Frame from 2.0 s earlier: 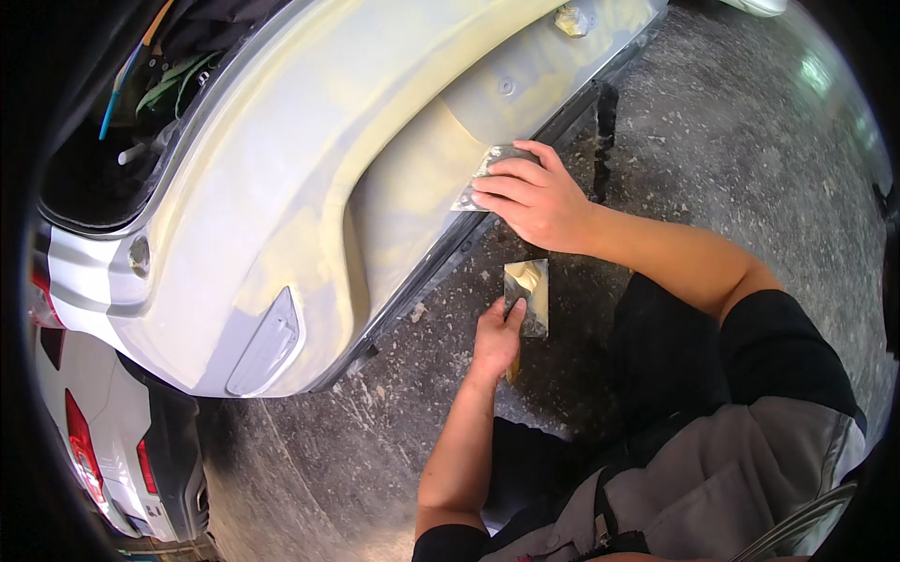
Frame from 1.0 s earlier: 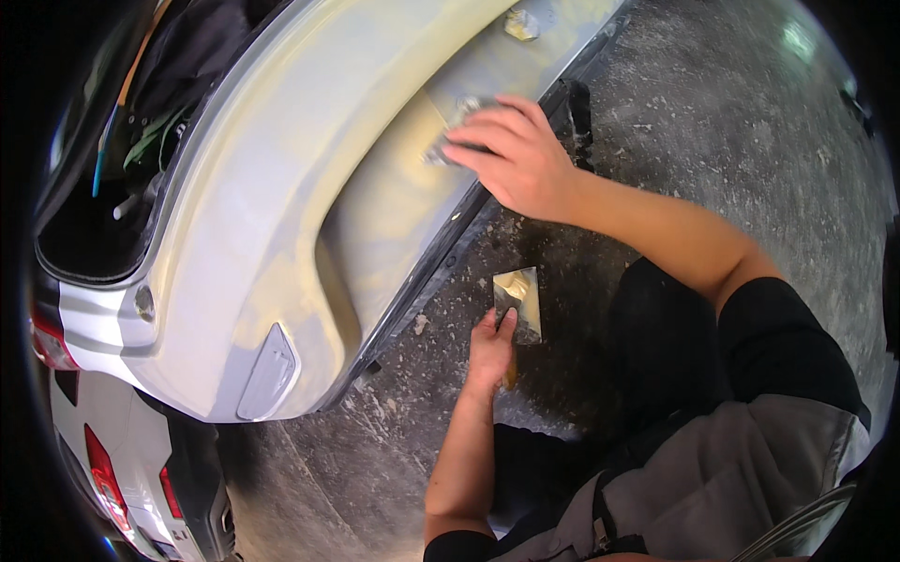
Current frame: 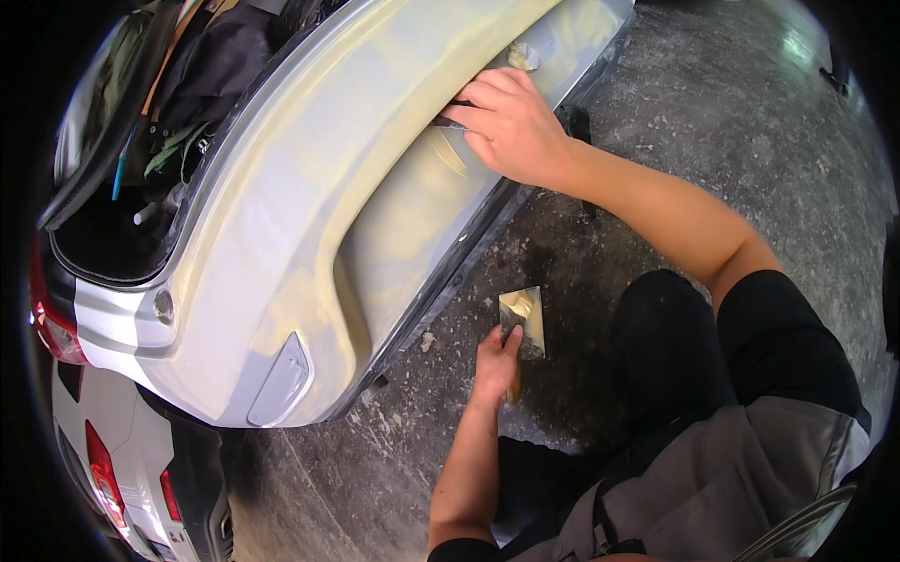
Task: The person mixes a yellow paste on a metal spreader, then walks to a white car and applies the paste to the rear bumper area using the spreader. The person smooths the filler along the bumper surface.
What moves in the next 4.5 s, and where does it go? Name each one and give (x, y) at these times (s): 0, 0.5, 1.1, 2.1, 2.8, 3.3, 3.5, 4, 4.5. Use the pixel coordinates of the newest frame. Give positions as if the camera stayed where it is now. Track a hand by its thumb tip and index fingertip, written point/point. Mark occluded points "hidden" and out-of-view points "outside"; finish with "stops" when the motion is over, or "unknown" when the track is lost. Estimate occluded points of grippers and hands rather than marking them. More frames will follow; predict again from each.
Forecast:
small flat metal spreader: (457, 110) (488, 188) (505, 162) (488, 144) (515, 132) (503, 114) (525, 146) (568, 271) (555, 305)
yellow-handled putty knife with filler: (520, 330) (524, 329) (525, 330) (525, 329) (531, 327) (530, 324) (526, 319) (502, 302) hidden
left hand: (518, 328)/(521, 322) (522, 326)/(525, 321) (524, 326)/(527, 321) (523, 326)/(526, 321) (529, 326)/(532, 321) (530, 322)/(534, 318) (526, 320)/(529, 311) (514, 316)/(505, 300) (524, 327)/(517, 300)
right hand: (469, 128)/(447, 115) (500, 212)/(482, 204) (515, 185)/(498, 177) (514, 168)/(489, 153) (530, 153)/(509, 141) (519, 136)/(503, 126) (534, 166)/(518, 158) (572, 276)/(555, 271) (561, 296)/(544, 301)

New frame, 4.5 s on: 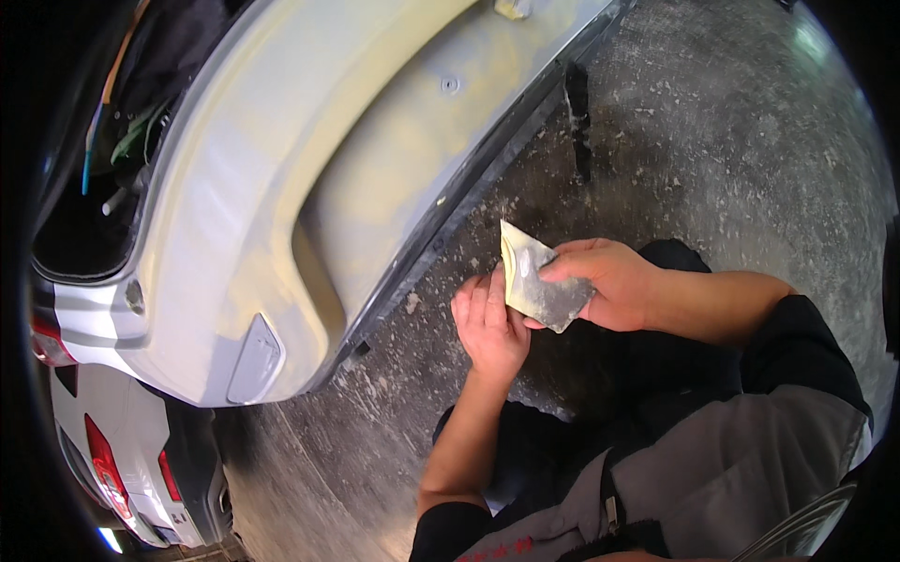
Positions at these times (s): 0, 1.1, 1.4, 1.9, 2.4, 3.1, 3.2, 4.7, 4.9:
small flat metal spreader: (541, 278) (482, 43) (449, 43) (482, 40) (462, 65) (467, 27) (468, 29) (507, 28) (504, 32)
yellow-handled putty knife with filler: hidden (497, 285) (497, 285) (499, 283) (499, 280) (497, 283) (498, 283) (607, 12) (606, 5)
tape-wrapped connector on a wire: (513, 7) (513, 7) (513, 7) (513, 7) (513, 7) (513, 7) (513, 7) outside outside
left hand: (509, 296)/(502, 268) (504, 298)/(501, 286) (504, 298)/(504, 287) (505, 294)/(503, 282) (506, 291)/(503, 279) (504, 292)/(502, 281) (505, 292)/(503, 281) (616, 31)/(606, 8) (623, 25)/(603, 4)
right hand: (548, 269)/(530, 273) (495, 67)/(476, 56) (460, 67)/(436, 58) (499, 63)/(478, 54) (468, 94)/(446, 87) (489, 50)/(465, 40) (490, 53)/(466, 44) (491, 63)/(470, 32) (490, 69)/(461, 47)

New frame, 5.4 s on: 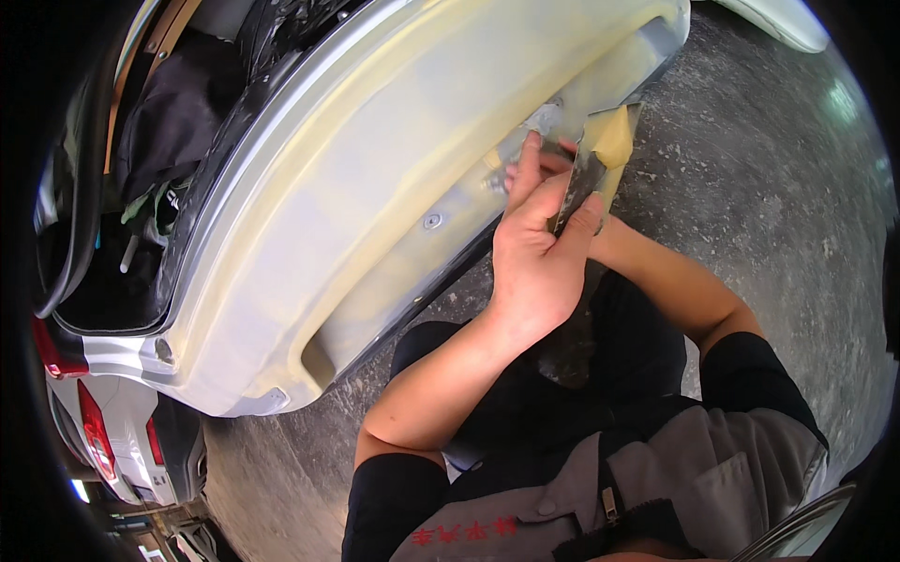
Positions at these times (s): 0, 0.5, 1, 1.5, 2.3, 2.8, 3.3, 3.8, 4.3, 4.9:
small flat metal spreader: (506, 174) (530, 140) (597, 154) (597, 173) (511, 129) (495, 155) (478, 181) (545, 162) (512, 120) (537, 101)
yellow-handled putty knife with filler: (593, 177) (613, 179) (568, 181) (561, 177) (605, 200) (598, 191) (611, 195) (526, 208) (479, 239) (470, 241)
tape-wrapped connector on a wire: (546, 121) (547, 111) (539, 130) (532, 154) (563, 152) (561, 151) (560, 150) (504, 155) (457, 162) (437, 154)
left hand: (595, 207)/(595, 179) (606, 213)/(608, 192) (568, 208)/(573, 180) (564, 202)/(565, 183) (597, 233)/(607, 210) (598, 228)/(604, 198) (603, 231)/(609, 208) (523, 232)/(508, 180) (481, 242)/(466, 160) (454, 248)/(472, 153)
right hand: (522, 205)/(507, 175) (514, 165)/(507, 131) (581, 190)/(573, 165) (592, 203)/(587, 180) (489, 161)/(481, 140) (527, 190)/(519, 158) (526, 176)/(494, 153) (540, 194)/(528, 172) (512, 157)/(497, 137) (534, 141)/(521, 121)

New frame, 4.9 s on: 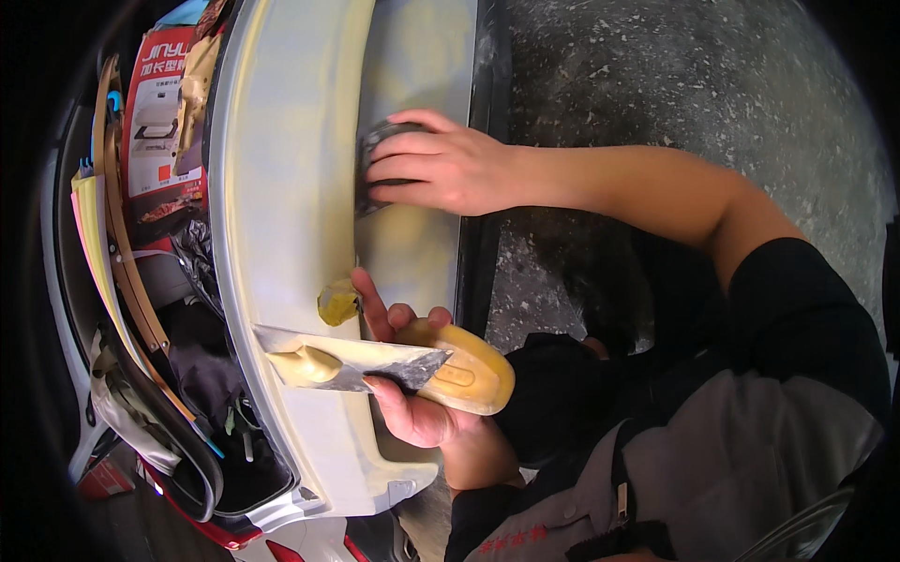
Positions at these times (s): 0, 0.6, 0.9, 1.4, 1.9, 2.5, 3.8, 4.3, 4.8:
small flat metal spreader: (385, 166) (456, 204) (380, 132) (469, 199) (455, 183) (472, 219) (458, 231) (391, 168) (449, 133)
left hand: (352, 399)/(355, 284) (353, 393)/(354, 282) (359, 382)/(355, 287) (360, 384)/(358, 284) (347, 388)/(350, 284) (346, 393)/(354, 283) (353, 383)/(350, 286) stops
right hand: (416, 197)/(388, 196) (466, 230)/(441, 223) (403, 158)/(374, 158) (482, 220)/(460, 214) (473, 205)/(450, 200) (482, 232)/(457, 227) (471, 253)/(445, 242) (432, 174)/(403, 166) (479, 144)/(448, 139)

